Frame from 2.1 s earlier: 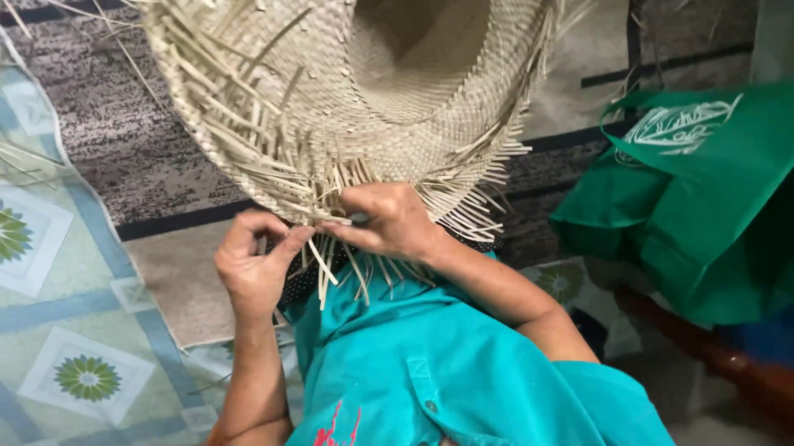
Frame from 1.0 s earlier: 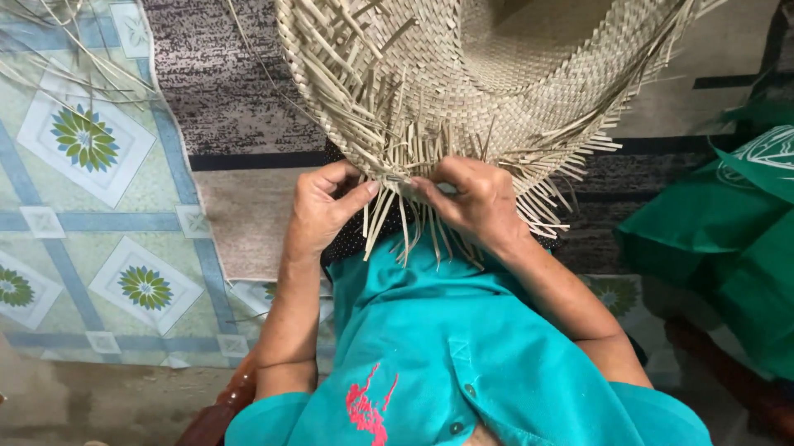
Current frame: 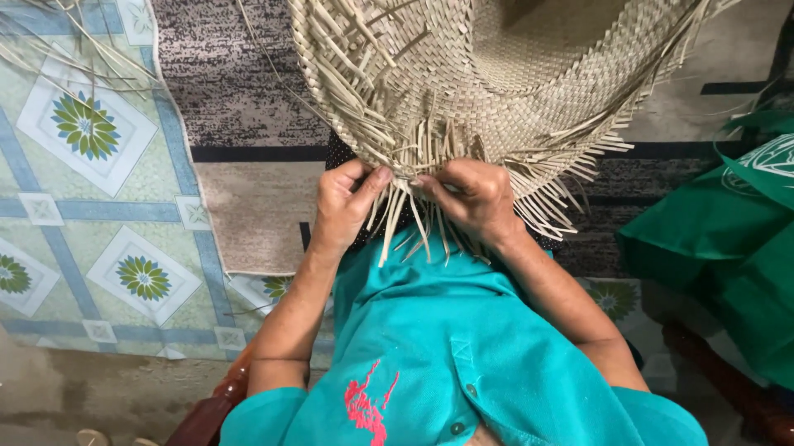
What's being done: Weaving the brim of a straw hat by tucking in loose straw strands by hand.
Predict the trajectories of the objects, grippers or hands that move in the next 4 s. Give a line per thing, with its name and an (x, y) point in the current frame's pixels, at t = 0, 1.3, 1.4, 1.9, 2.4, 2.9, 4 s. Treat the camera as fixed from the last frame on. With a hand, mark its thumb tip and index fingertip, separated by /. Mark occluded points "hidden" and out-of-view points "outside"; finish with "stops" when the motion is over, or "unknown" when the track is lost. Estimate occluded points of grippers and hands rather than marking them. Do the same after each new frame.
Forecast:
woven straw hat: (478, 81) (489, 77) (489, 78) (488, 78) (489, 79) (490, 79) (491, 60)
small weaving tool with white handle: hidden (444, 189) (445, 189) (443, 187) (442, 189) (437, 188) (593, 308)
left hand: (387, 172)/(394, 177) (360, 193)/(372, 194) (374, 193)/(386, 197) (376, 231)/(374, 229) (381, 197)/(373, 184) (398, 198)/(380, 189) (360, 140)/(350, 111)
right hand: (422, 176)/(442, 193) (412, 186)/(444, 197) (411, 187)/(443, 196) (405, 186)/(435, 193) (403, 185)/(435, 194) (404, 185)/(425, 193) (569, 375)/(553, 341)

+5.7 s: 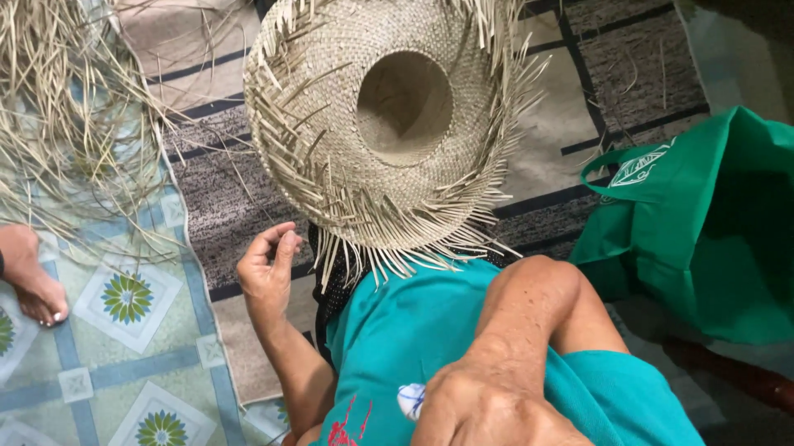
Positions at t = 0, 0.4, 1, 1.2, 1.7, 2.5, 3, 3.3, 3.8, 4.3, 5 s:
woven straw hat: (387, 121) (387, 121) (389, 143) (384, 143) (382, 144) (377, 144) (380, 144) (377, 129) (354, 121) (353, 125) (380, 147)
left hand: (291, 233)/(291, 225) (294, 237)/(294, 225) (340, 245)/(326, 229) (336, 245)/(327, 236) (320, 227)/(325, 238) (327, 225)/(331, 232) (327, 223)/(330, 237) (330, 229)/(327, 238) (321, 226)/(327, 236) (319, 233)/(326, 250) (328, 231)/(336, 227)
right hand: (419, 394)/(429, 390) (474, 270)/(470, 245) (376, 268)/(381, 260) (362, 248)/(363, 244) (352, 233)/(359, 232) (348, 240)/(350, 238) (360, 232)/(374, 233) (361, 237)/(364, 231) (350, 233)/(364, 235) (357, 230)/(371, 233) (338, 235)/(358, 233)

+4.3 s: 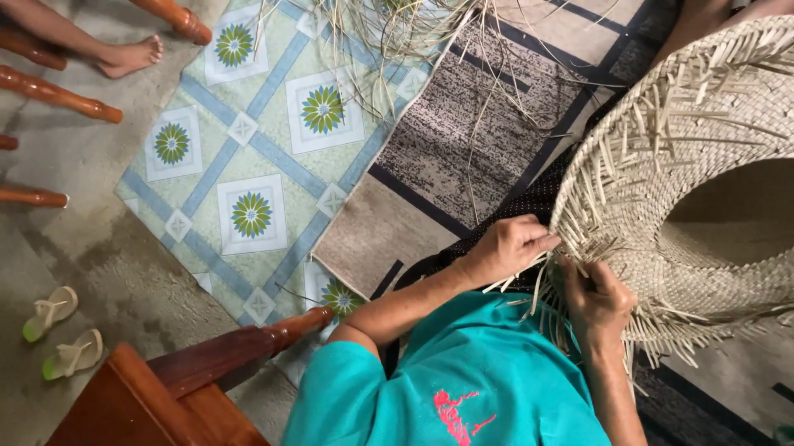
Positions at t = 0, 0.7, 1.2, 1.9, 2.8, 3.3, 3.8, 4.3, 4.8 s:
woven straw hat: (689, 192) (717, 236) (723, 241) (768, 221) outside (774, 214) (688, 242) stops
left hand: (559, 242)/(541, 256) (570, 249)/(576, 252) (548, 243)/(559, 248) (543, 253)/(540, 242) (559, 257)/(541, 238) (554, 250)/(545, 241) (545, 261)/(545, 246) (559, 260)/(554, 253) (570, 249)/(566, 254)
right hand: (566, 263)/(575, 277) (560, 255)/(578, 272) (571, 268)/(583, 277) (571, 267)/(582, 276) (562, 266)/(571, 273) (565, 261)/(585, 278) (586, 284)/(594, 293) (573, 273)/(584, 287) (569, 266)/(573, 277)

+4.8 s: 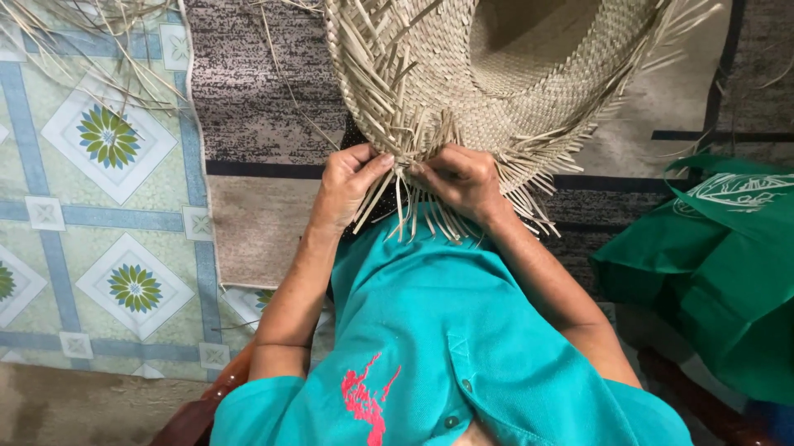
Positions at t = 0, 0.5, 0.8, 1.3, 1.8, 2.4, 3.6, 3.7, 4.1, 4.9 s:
small weaving tool with white handle: hidden hidden hidden hidden hidden hidden hidden (392, 175) (411, 176) (452, 178)
left hand: (398, 153)/(399, 160) (387, 155)/(391, 174) (388, 152)/(392, 178) (391, 152)/(393, 182) (394, 151)/(399, 171) (388, 169)/(381, 172) (400, 180)/(397, 179) (399, 187)/(397, 186) (386, 178)/(398, 177) (391, 182)/(385, 168)
right hand: (418, 164)/(428, 173) (411, 164)/(431, 177) (410, 166)/(430, 177) (405, 160)/(428, 175) (403, 166)/(427, 174) (404, 175)/(432, 177) (402, 181)/(431, 189) (405, 184)/(433, 188) (422, 182)/(431, 176) (417, 176)/(425, 176)

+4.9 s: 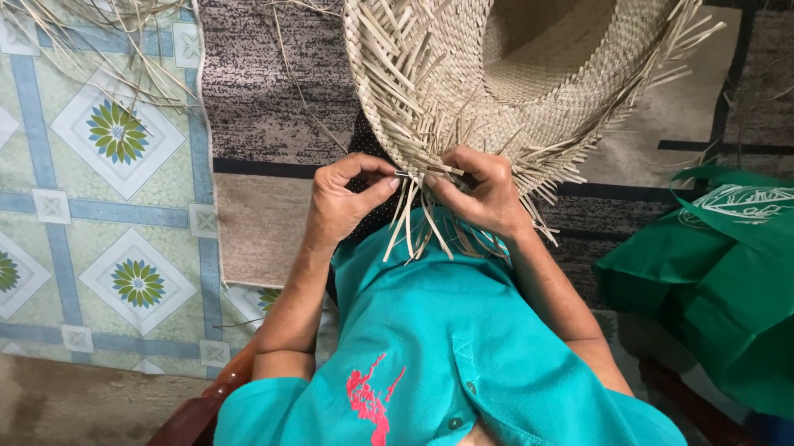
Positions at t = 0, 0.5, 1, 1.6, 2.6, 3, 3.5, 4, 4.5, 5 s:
small weaving tool with white handle: (462, 181) (457, 180) hidden hidden hidden hidden hidden (402, 176) stops
left hand: (401, 183)/(395, 169) (408, 177)/(403, 153) (404, 163)/(397, 170) (393, 154)/(389, 170) (407, 160)/(406, 173) (413, 155)/(414, 169) (400, 163)/(405, 185) (406, 198)/(390, 212) (396, 182)/(402, 181) (395, 185)/(391, 179)
right hand: (427, 178)/(435, 178) (425, 176)/(437, 179) (420, 167)/(448, 176) (456, 182)/(487, 175) (432, 169)/(449, 180) (431, 171)/(441, 179) (418, 170)/(441, 182) (417, 179)/(448, 184) (416, 177)/(445, 182) (414, 175)/(441, 180)

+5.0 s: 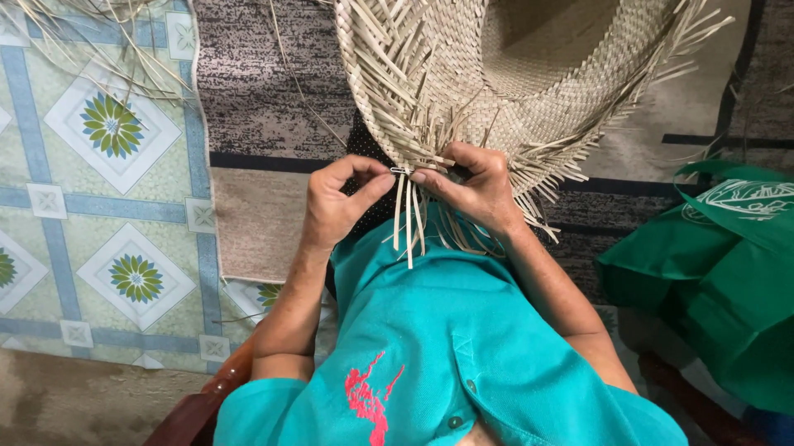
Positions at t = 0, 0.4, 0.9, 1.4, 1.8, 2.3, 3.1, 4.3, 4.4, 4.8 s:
small weaving tool with white handle: (402, 171) (404, 171) (432, 175) (458, 179) (478, 182) (523, 186) (506, 182) (397, 168) stops
left hand: (394, 182)/(390, 176) (401, 174)/(390, 165) (406, 174)/(385, 166) (394, 159)/(389, 164) (401, 153)/(398, 157) (408, 163)/(400, 175) (401, 157)/(403, 182) (387, 188)/(394, 189) (387, 207)/(391, 206) (391, 172)/(385, 165)
right hand: (413, 172)/(441, 177) (419, 173)/(440, 179) (417, 172)/(438, 175) (431, 168)/(464, 169) (446, 180)/(461, 178) (434, 170)/(456, 179) (419, 167)/(441, 177) (413, 171)/(434, 178) stops

